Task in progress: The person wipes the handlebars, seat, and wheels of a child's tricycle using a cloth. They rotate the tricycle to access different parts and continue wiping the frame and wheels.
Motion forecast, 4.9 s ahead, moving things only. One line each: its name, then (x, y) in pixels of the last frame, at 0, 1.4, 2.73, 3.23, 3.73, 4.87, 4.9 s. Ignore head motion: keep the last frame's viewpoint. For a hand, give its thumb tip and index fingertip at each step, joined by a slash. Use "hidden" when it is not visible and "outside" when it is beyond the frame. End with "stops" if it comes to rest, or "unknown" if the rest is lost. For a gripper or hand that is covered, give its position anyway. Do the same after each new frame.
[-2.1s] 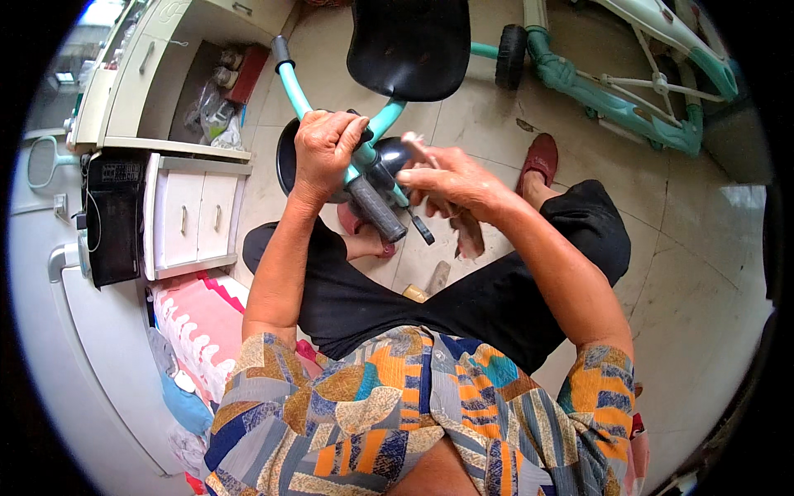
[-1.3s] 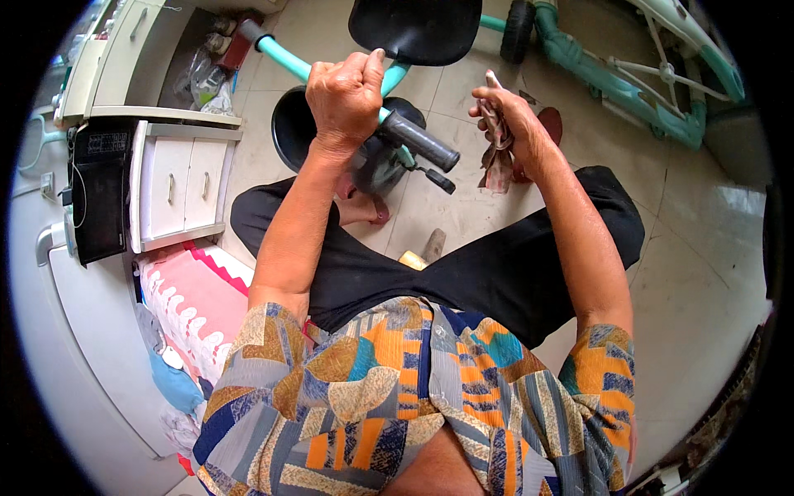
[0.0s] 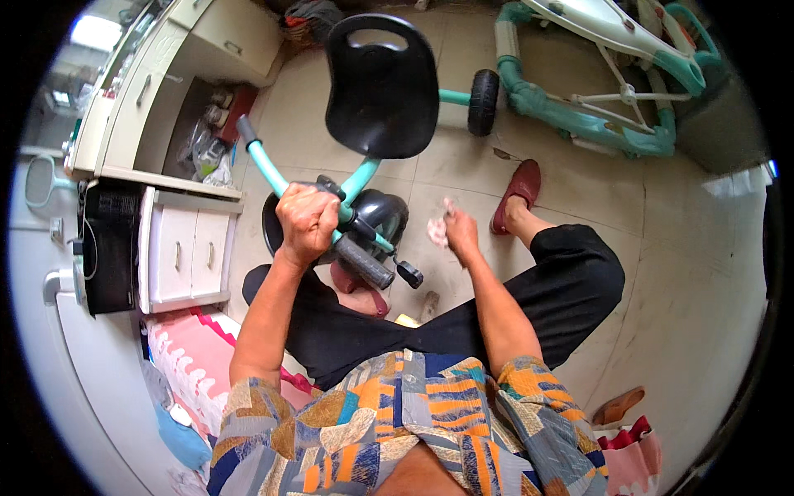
teal and black child's tricycle: (376, 151) (300, 191) (311, 208) (311, 208) (319, 192) stops
pink patterned cloth: (439, 229) (372, 119) (365, 251) (323, 230) (354, 134) (316, 182) (319, 183)
left hand: (336, 201)/(333, 212) (256, 234)/(250, 240) (355, 244)/(352, 230) (302, 237)/(295, 222) (355, 161)/(342, 137) (302, 186)/(299, 176) (305, 186)/(300, 176)
right hand: (444, 217)/(448, 216) (361, 103)/(373, 91) (384, 191)/(377, 210) (380, 208)/(379, 211) (352, 211)/(353, 173) (350, 199)/(360, 178) (350, 197)/(361, 176)

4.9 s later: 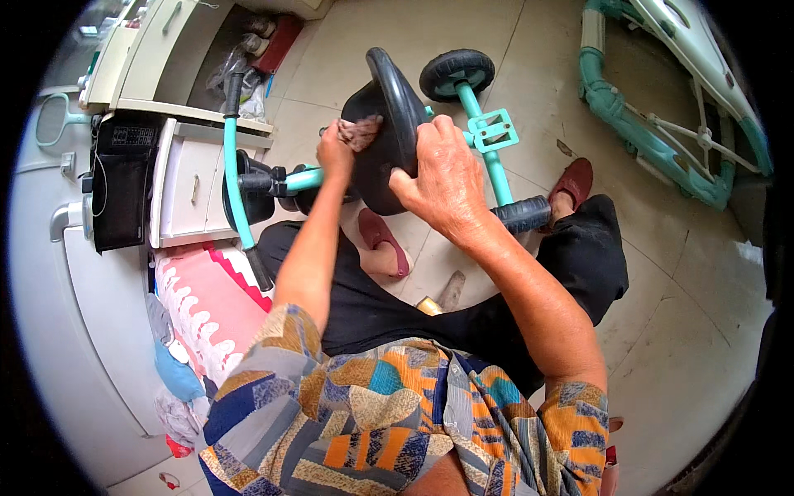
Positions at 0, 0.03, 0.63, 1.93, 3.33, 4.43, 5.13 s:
teal and black child's tricycle: (366, 161) (366, 163) (359, 165) (376, 159) (364, 94) (370, 105) (356, 135)
pink patterned cloth: (360, 131) (363, 134) (361, 194) (385, 197) (392, 71) (420, 96) (404, 118)
left hand: (343, 134)/(341, 122) (346, 135)/(342, 122) (354, 195)/(348, 180) (408, 249)/(411, 208) (384, 98)/(376, 85) (388, 103)/(379, 109) (379, 81)/(370, 95)
right hand: (404, 173)/(421, 151) (404, 171)/(422, 149) (404, 163)/(425, 143) (413, 205)/(417, 212) (412, 88)/(412, 70) (410, 88)/(414, 97) (398, 140)/(395, 130)

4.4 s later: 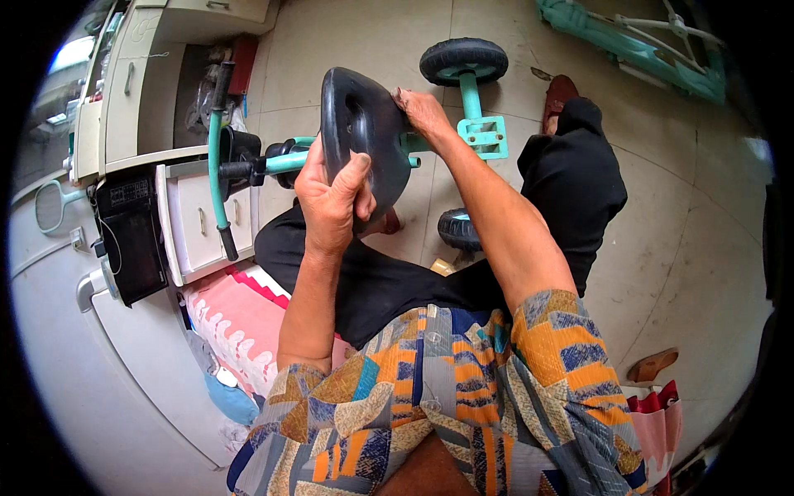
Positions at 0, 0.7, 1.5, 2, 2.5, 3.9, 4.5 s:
teal and black child's tricycle: (347, 146) (341, 178) (340, 164) (346, 155) (338, 158) (303, 178) (314, 181)
pink patterned cloth: (401, 99) (384, 150) (407, 190) (402, 212) (345, 181) (338, 180) (353, 133)
left hand: (362, 152)/(356, 156) (347, 132)/(344, 144) (327, 187)/(365, 162) (343, 185)/(369, 170) (357, 195)/(360, 179) (308, 166)/(304, 157) (383, 155)/(357, 127)
right hand: (388, 95)/(395, 100) (383, 174)/(378, 162) (407, 185)/(399, 188) (414, 194)/(403, 206) (363, 226)/(344, 191) (333, 207)/(287, 185) (346, 190)/(318, 162)

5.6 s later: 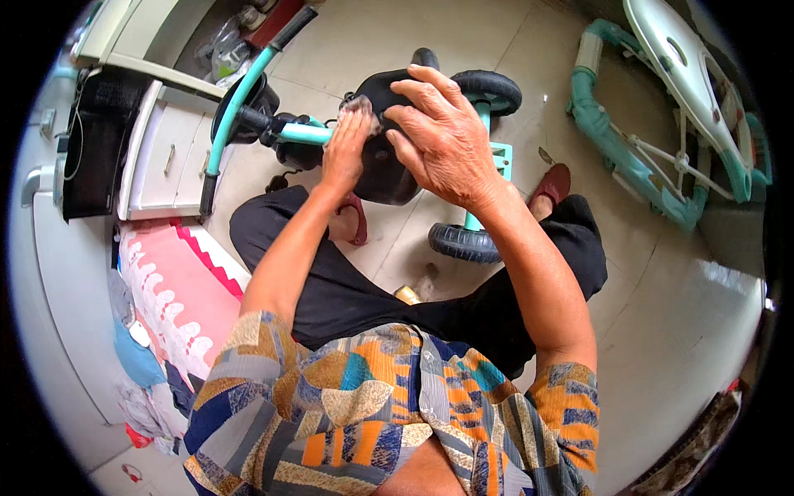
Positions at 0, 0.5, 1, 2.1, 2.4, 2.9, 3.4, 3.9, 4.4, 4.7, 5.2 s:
teal and black child's tricycle: (372, 139) (377, 152) (399, 142) (389, 147) (394, 148) (394, 138) (387, 131) (384, 132) (379, 137) (373, 140) (361, 133)
pink patterned cloth: (359, 112) (368, 226) (356, 279) (414, 232) (411, 220) (433, 227) (442, 232) (449, 233) (488, 234) (458, 229) (423, 218)
left hand: (356, 138)/(371, 112) (362, 203)/(371, 174) (361, 231)/(359, 194) (425, 130)/(411, 116) (426, 131)/(412, 114) (408, 127)/(398, 108) (398, 121)/(391, 105) (395, 128)/(383, 103) (395, 131)/(385, 111) (402, 134)/(388, 108) (403, 136)/(382, 105)
right hand: (396, 133)/(399, 115) (379, 135)/(391, 120) (365, 261)/(358, 207) (417, 233)/(430, 216) (426, 213)/(428, 203) (450, 219)/(450, 210) (458, 224)/(459, 216) (458, 226)/(464, 217) (485, 238)/(498, 223) (470, 231)/(471, 223) (428, 253)/(416, 243)

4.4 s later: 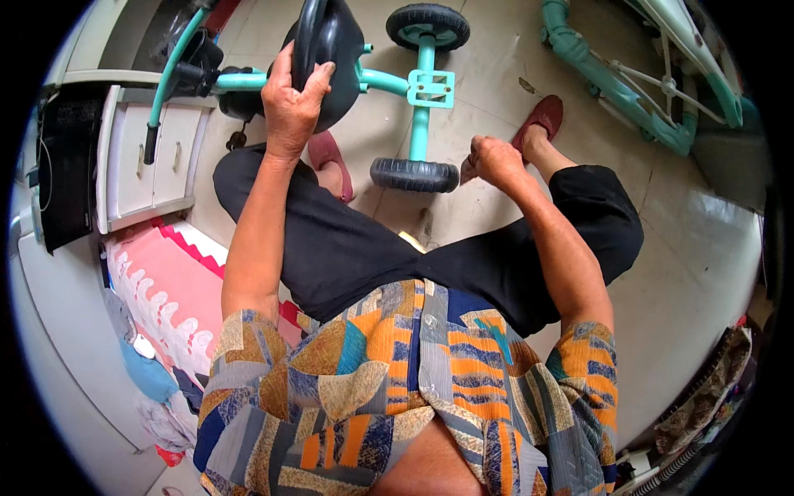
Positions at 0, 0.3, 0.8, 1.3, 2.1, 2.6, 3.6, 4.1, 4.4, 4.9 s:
teal and black child's tricycle: (316, 77) (311, 81) (294, 76) (307, 64) (313, 64) (317, 60) (320, 60) (321, 57) (320, 57) (313, 61)
pink patterned cloth: (469, 167) (433, 165) (394, 161) (370, 162) (425, 114) (435, 95) (415, 85) (468, 118) (424, 136) (416, 168)
left hand: (329, 64)/(316, 48) (339, 66)/(320, 44) (338, 67)/(310, 41) (331, 74)/(308, 49) (337, 78)/(314, 51) (336, 91)/(307, 60) (319, 89)/(296, 64) (316, 88)/(297, 64) (316, 86)/(297, 61) (314, 87)/(289, 56)
right hand: (467, 173)/(478, 155) (446, 166)/(446, 157) (406, 198)/(390, 189) (369, 194)/(372, 191) (431, 107)/(430, 96) (439, 99)/(438, 78) (416, 101)/(414, 78) (474, 113)/(475, 110) (435, 126)/(438, 125) (418, 171)/(423, 168)

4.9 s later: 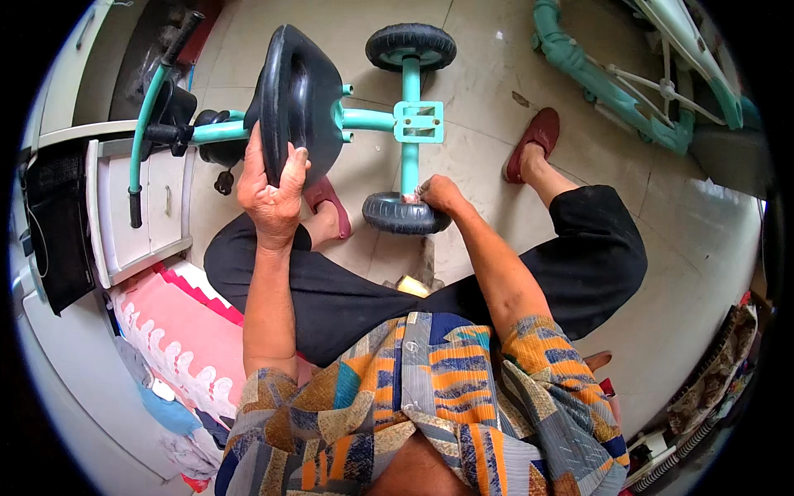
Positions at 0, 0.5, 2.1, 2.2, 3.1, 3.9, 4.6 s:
teal and black child's tricycle: (295, 118) (302, 113) (315, 86) (315, 84) (315, 73) (317, 75) (309, 67)
pink patterned cloth: (413, 196) (397, 205) (421, 80) (419, 81) (430, 46) (488, 62) (405, 56)
left hand: (301, 153)/(267, 118) (300, 159)/(275, 112) (306, 129)/(286, 92) (306, 130)/(285, 93) (302, 152)/(276, 110) (300, 138)/(277, 101) (308, 136)/(283, 91)
right hand: (416, 199)/(421, 195) (402, 201)/(403, 199) (425, 89)/(427, 87) (423, 90)/(423, 88) (397, 64)/(401, 65) (483, 58)/(477, 63) (412, 64)/(408, 52)

